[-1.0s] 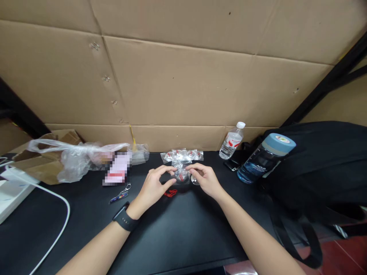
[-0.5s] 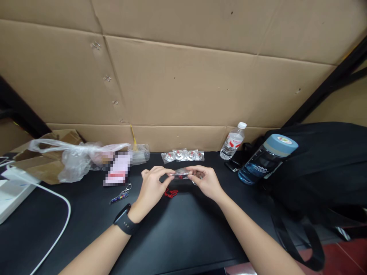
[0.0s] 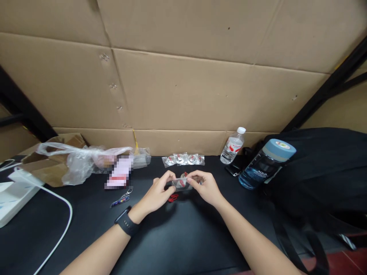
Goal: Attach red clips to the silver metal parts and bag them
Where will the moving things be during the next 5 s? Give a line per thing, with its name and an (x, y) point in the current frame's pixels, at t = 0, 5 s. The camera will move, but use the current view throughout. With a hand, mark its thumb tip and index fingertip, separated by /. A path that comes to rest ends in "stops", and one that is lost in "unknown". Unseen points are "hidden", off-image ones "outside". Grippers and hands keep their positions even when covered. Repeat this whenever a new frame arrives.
clear bag with silver parts and red clips: (181, 183) (168, 166)
right hand: (188, 179)/(187, 179) (198, 191)/(192, 180)

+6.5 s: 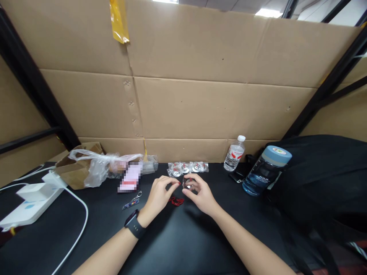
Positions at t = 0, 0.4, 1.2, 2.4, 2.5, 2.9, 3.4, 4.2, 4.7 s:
silver metal disc with red clip: (190, 184) (190, 184) (190, 184) (190, 184) (190, 184) (190, 184) (184, 186) (182, 184) (185, 186)
silver metal disc: (185, 183) (183, 185) (185, 189) (176, 191) (171, 187) (173, 188) (177, 190) (180, 184) (184, 186)
stack of silver metal discs: (189, 184) (188, 186) (190, 188) (193, 186) (199, 185) hidden hidden hidden hidden
left hand: (178, 184)/(179, 186) (178, 186)/(180, 188) (182, 188)/(182, 189) (182, 191)/(184, 190) (177, 186)/(178, 186) (174, 187)/(175, 188) (176, 188)/(177, 188) (178, 185)/(179, 185) (173, 189)/(178, 186)
right hand: (184, 191)/(185, 179) (181, 195)/(185, 184) (186, 190)/(184, 191) (189, 189)/(188, 190) (195, 186)/(191, 183) (195, 186)/(187, 177) (187, 183)/(183, 185) (184, 189)/(182, 181) (186, 192)/(186, 182)

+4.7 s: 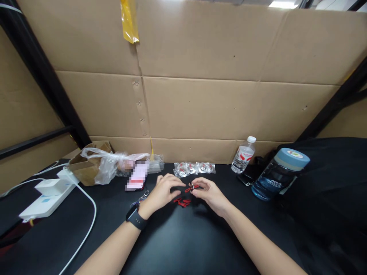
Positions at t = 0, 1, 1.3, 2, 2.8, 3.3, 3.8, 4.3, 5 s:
silver metal disc with red clip: (193, 187) (204, 179) (204, 181) (197, 192) (192, 184) stops
silver metal disc: (191, 187) (203, 179) (202, 181) (195, 192) (191, 185) (190, 186) (191, 187) (187, 189) (190, 187)
red clip: (188, 190) (199, 181) hidden hidden hidden hidden hidden hidden hidden
small clear plastic bag: hidden (184, 186) (191, 184) (189, 186) (192, 191) (191, 191) (191, 185) stops
left hand: (180, 190)/(185, 187) (174, 189)/(185, 185) (192, 198)/(196, 192) (187, 205)/(194, 202) (185, 196)/(188, 201) (184, 189)/(184, 190) (183, 189)/(184, 184) (185, 194)/(187, 188) (185, 185)/(183, 189)
right hand: (193, 193)/(194, 184) (204, 184)/(202, 172) (202, 188)/(199, 176) (196, 200)/(194, 189) (196, 188)/(195, 180) (199, 192)/(197, 192) (201, 186)/(200, 180) (196, 190)/(192, 188) (195, 186)/(195, 177)

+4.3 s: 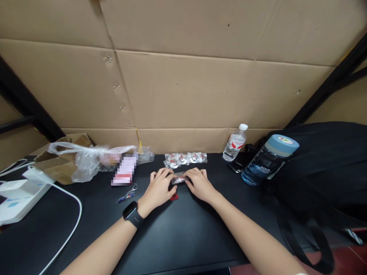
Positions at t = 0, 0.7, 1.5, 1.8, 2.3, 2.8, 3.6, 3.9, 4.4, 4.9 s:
silver metal disc with red clip: (179, 180) (180, 178) (194, 166) stops
silver metal disc: hidden hidden (200, 180) (199, 179) (179, 177) (178, 179) (178, 183) (176, 185) (181, 183) (181, 183)
stack of silver metal discs: hidden hidden (202, 179) (202, 178) (184, 177) (184, 180) hidden hidden (201, 179) (201, 178)
red clip: hidden hidden (175, 192) (177, 187) (175, 177) (174, 179) (179, 182) stops
small clear plastic bag: (179, 180) (180, 178) (194, 166) stops
left hand: (175, 185)/(178, 179) (175, 176)/(173, 181) (175, 193)/(177, 194) (175, 186)/(176, 188) (175, 178)/(176, 177) (174, 180)/(177, 179) (181, 186)/(183, 177) (179, 184)/(181, 183) (171, 188)/(171, 187) (171, 184)/(171, 187)
right hand: (188, 181)/(183, 179) (185, 177)/(186, 168) (203, 187)/(198, 175) (203, 183)/(198, 175) (181, 186)/(182, 172) (178, 189)/(180, 178) (185, 184)/(184, 184) (187, 183)/(185, 183) (200, 186)/(196, 178) (198, 183)/(194, 177)

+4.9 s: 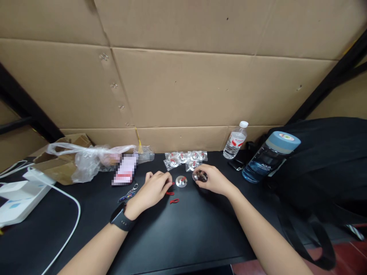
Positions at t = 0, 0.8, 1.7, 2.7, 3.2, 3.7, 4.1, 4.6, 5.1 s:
silver metal disc: (181, 182) (181, 182) (181, 182) (181, 182) (183, 182) (181, 179) (184, 174) (186, 174) (189, 174)
silver metal disc: (197, 176) (180, 180) (180, 179) (191, 191) (191, 198) (187, 187) (186, 174) (187, 173) (190, 174)
stack of silver metal discs: (201, 176) (185, 181) (184, 181) (199, 183) (201, 178) stops
red clip: (172, 184) (176, 180) (177, 180) (188, 190) (193, 195) (190, 185) (190, 181) (191, 174) (193, 174)
left hand: (172, 183)/(171, 186) (176, 180)/(178, 182) (172, 181)/(176, 179) (172, 190)/(175, 186) (173, 186)/(187, 182) (173, 181)/(184, 177) (178, 182)/(185, 172) (160, 171)/(163, 167) (144, 165)/(147, 159)
right hand: (199, 182)/(195, 175) (180, 190)/(183, 179) (180, 190)/(183, 181) (195, 187)/(194, 188) (196, 199)/(193, 198) (193, 184)/(192, 186) (188, 175)/(189, 176) (188, 177)/(187, 168) (189, 180)/(189, 168)

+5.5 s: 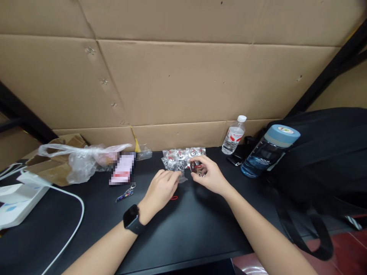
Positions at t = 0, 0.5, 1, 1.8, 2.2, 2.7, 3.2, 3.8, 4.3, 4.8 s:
silver metal disc: (194, 167) (196, 184) (191, 183) (181, 175) (179, 173) (179, 177) (176, 177) (178, 175) (179, 166) (179, 166)
silver metal disc: (196, 167) (196, 184) (191, 183) (182, 175) (179, 174) (179, 177) (176, 177) (178, 175) (179, 166) (179, 166)
red clip: (198, 167) (196, 183) (191, 182) hidden hidden hidden hidden (179, 174) (180, 166) (180, 166)
red clip: (168, 192) (168, 192) (168, 192) (168, 192) (168, 192) (168, 192) (168, 192) (168, 192) (170, 192) (173, 180)
left hand: (177, 181)/(181, 178) (181, 195)/(186, 188) (180, 199)/(187, 194) (175, 193)/(183, 194) (175, 181)/(175, 182) (171, 177)/(168, 175) (173, 183)/(174, 174) (169, 175)/(169, 176) (170, 191)/(168, 191) (173, 181)/(171, 180)
right hand: (194, 175)/(190, 163) (196, 192)/(191, 184) (186, 191)/(189, 184) (183, 177)/(182, 170) (188, 181)/(185, 178) (189, 177)/(187, 173) (183, 181)/(181, 177) (183, 178)/(180, 169) (201, 182)/(195, 171) (193, 179)/(190, 171)

